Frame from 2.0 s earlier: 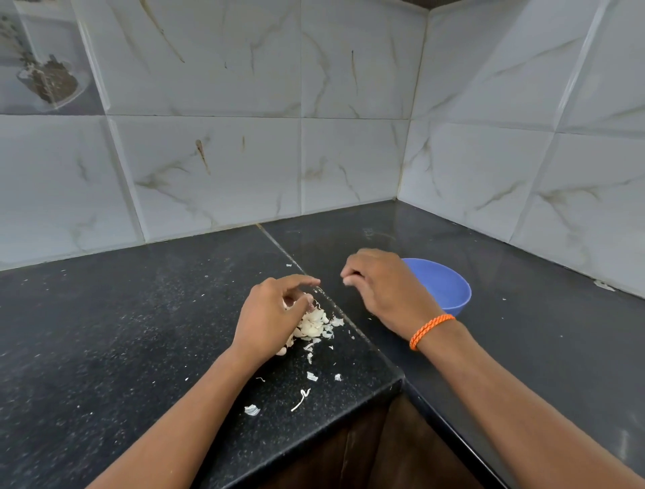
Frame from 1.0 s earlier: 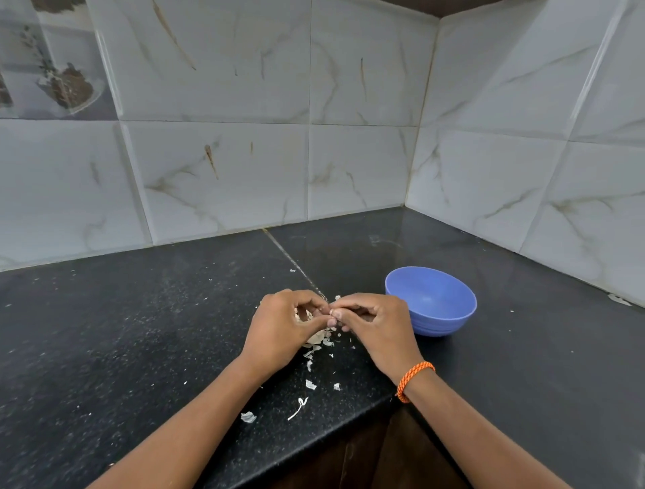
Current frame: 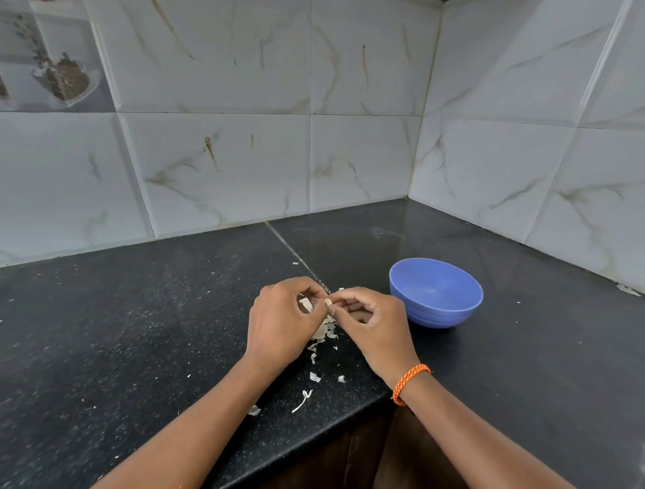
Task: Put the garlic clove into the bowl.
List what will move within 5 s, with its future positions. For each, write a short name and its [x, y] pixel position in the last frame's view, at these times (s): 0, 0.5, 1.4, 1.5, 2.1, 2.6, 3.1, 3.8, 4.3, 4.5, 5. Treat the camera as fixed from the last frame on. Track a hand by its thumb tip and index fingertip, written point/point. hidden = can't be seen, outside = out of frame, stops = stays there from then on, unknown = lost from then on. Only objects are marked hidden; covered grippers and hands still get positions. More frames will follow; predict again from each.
small garlic clove: [329, 302] [330, 300] [334, 299] [334, 299] [337, 300] [337, 298] [342, 293] [336, 299] [331, 302] [333, 301] [339, 297]
left hand: [323, 300]/[327, 302] [329, 297]/[328, 302] [331, 294]/[329, 300] [330, 295]/[330, 301] [330, 292]/[331, 304] [331, 291]/[331, 302] [330, 302]/[337, 289] [330, 299]/[336, 300] [326, 300]/[334, 307] [325, 297]/[335, 301] [331, 296]/[339, 303]
right hand: [332, 308]/[330, 299] [336, 304]/[332, 293] [339, 303]/[336, 288] [339, 304]/[335, 288] [338, 303]/[339, 298] [339, 302]/[338, 293] [346, 297]/[345, 290] [336, 303]/[337, 297] [335, 308]/[333, 298] [338, 306]/[335, 296] [343, 298]/[342, 292]

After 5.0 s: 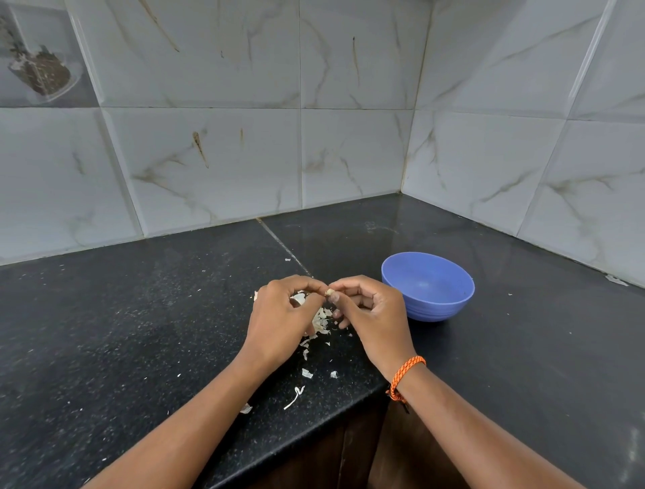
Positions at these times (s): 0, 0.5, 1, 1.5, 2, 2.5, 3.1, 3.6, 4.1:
left hand: [322, 292]/[330, 298] [323, 288]/[323, 296] [316, 281]/[320, 285] [316, 294]/[324, 287] [317, 293]/[310, 301] [326, 300]/[333, 294] [328, 295]/[331, 296] [328, 297]/[324, 299] [328, 298]/[322, 300]
right hand: [334, 293]/[333, 287] [336, 294]/[333, 286] [335, 301]/[329, 292] [339, 307]/[332, 312] [349, 290]/[345, 301] [335, 302]/[329, 298] [337, 299]/[336, 294] [337, 298]/[331, 287] [334, 299]/[329, 292]

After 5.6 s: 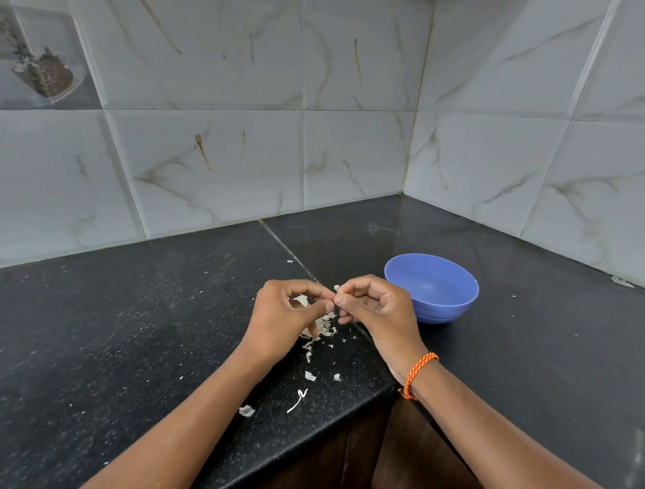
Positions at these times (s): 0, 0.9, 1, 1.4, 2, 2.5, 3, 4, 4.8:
left hand: [332, 302]/[333, 299] [332, 296]/[335, 292] [331, 296]/[334, 292] [326, 294]/[330, 288] [335, 298]/[327, 295] [332, 298]/[326, 294] [328, 297]/[323, 287] [329, 299]/[321, 288] [325, 290]/[307, 286]
right hand: [340, 298]/[340, 292] [338, 297]/[336, 289] [335, 299]/[337, 292] [341, 296]/[334, 273] [345, 294]/[336, 284] [344, 295]/[331, 287] [334, 300]/[333, 294] [334, 303]/[332, 298] [331, 302]/[326, 289]

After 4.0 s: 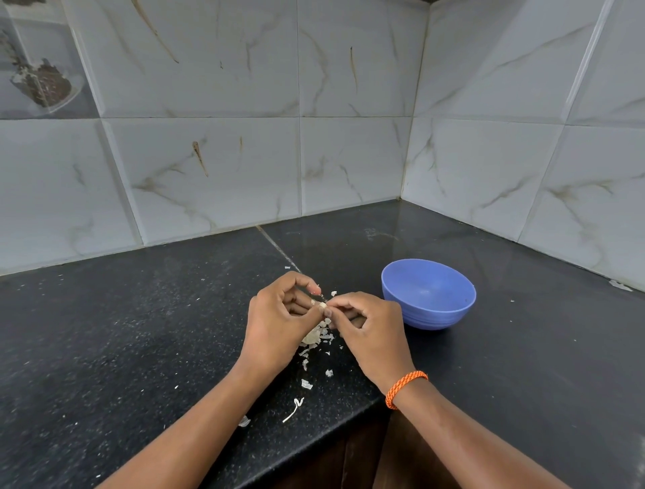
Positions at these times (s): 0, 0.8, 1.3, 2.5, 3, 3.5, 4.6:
left hand: [325, 306]/[317, 295] [321, 297]/[303, 293] [312, 292]/[301, 288] [332, 308]/[336, 295] [331, 307]/[334, 298] [326, 309]/[328, 301] [325, 308]/[318, 301]
right hand: [330, 310]/[328, 305] [327, 309]/[322, 296] [328, 307]/[331, 298] [337, 302]/[335, 293] [336, 304]/[333, 301] [336, 308]/[330, 308] [337, 303]/[327, 295]

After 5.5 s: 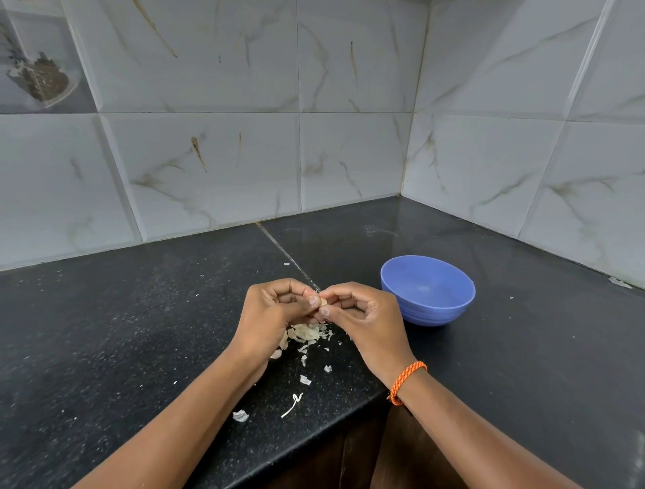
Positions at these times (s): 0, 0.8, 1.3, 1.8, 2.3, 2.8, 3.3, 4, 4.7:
left hand: [317, 301]/[316, 304] [323, 300]/[323, 296] [323, 302]/[326, 298] [326, 302]/[322, 297] [332, 304]/[326, 302] [327, 297]/[325, 288] [323, 301]/[316, 296] [320, 293]/[322, 292] [323, 298]/[326, 296]
right hand: [324, 311]/[323, 296] [331, 298]/[328, 291] [334, 298]/[331, 291] [330, 297]/[332, 278] [329, 300]/[345, 292] [335, 291]/[348, 282] [333, 294]/[324, 291] [337, 296]/[329, 293] [332, 296]/[329, 301]

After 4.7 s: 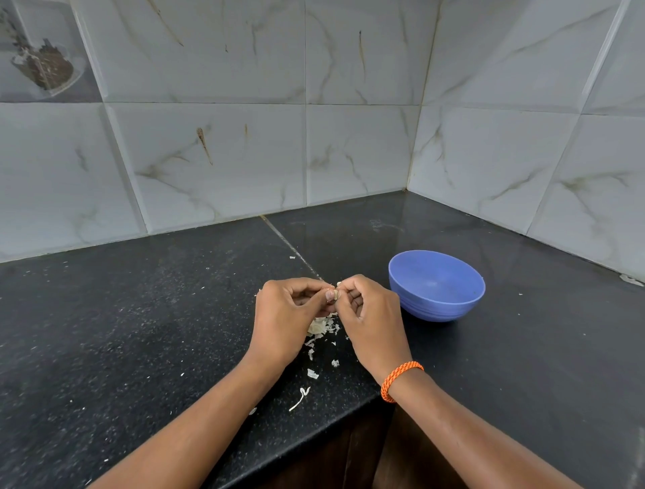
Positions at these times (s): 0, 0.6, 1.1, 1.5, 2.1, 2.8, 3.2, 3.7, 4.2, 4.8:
left hand: [331, 292]/[334, 290] [329, 290]/[334, 282] [333, 294]/[334, 281] [333, 293]/[339, 281] [336, 299]/[342, 288] [334, 292]/[332, 280] [333, 288]/[332, 277] [326, 283]/[330, 281] [328, 285]/[331, 288] [326, 280]/[334, 284]
right hand: [339, 290]/[336, 296] [342, 287]/[340, 294] [349, 285]/[338, 290] [342, 290]/[336, 291] [343, 294]/[341, 300] [342, 285]/[336, 292] [343, 282]/[336, 287] [347, 281]/[337, 286] [339, 282]/[336, 287] [350, 279]/[343, 285]

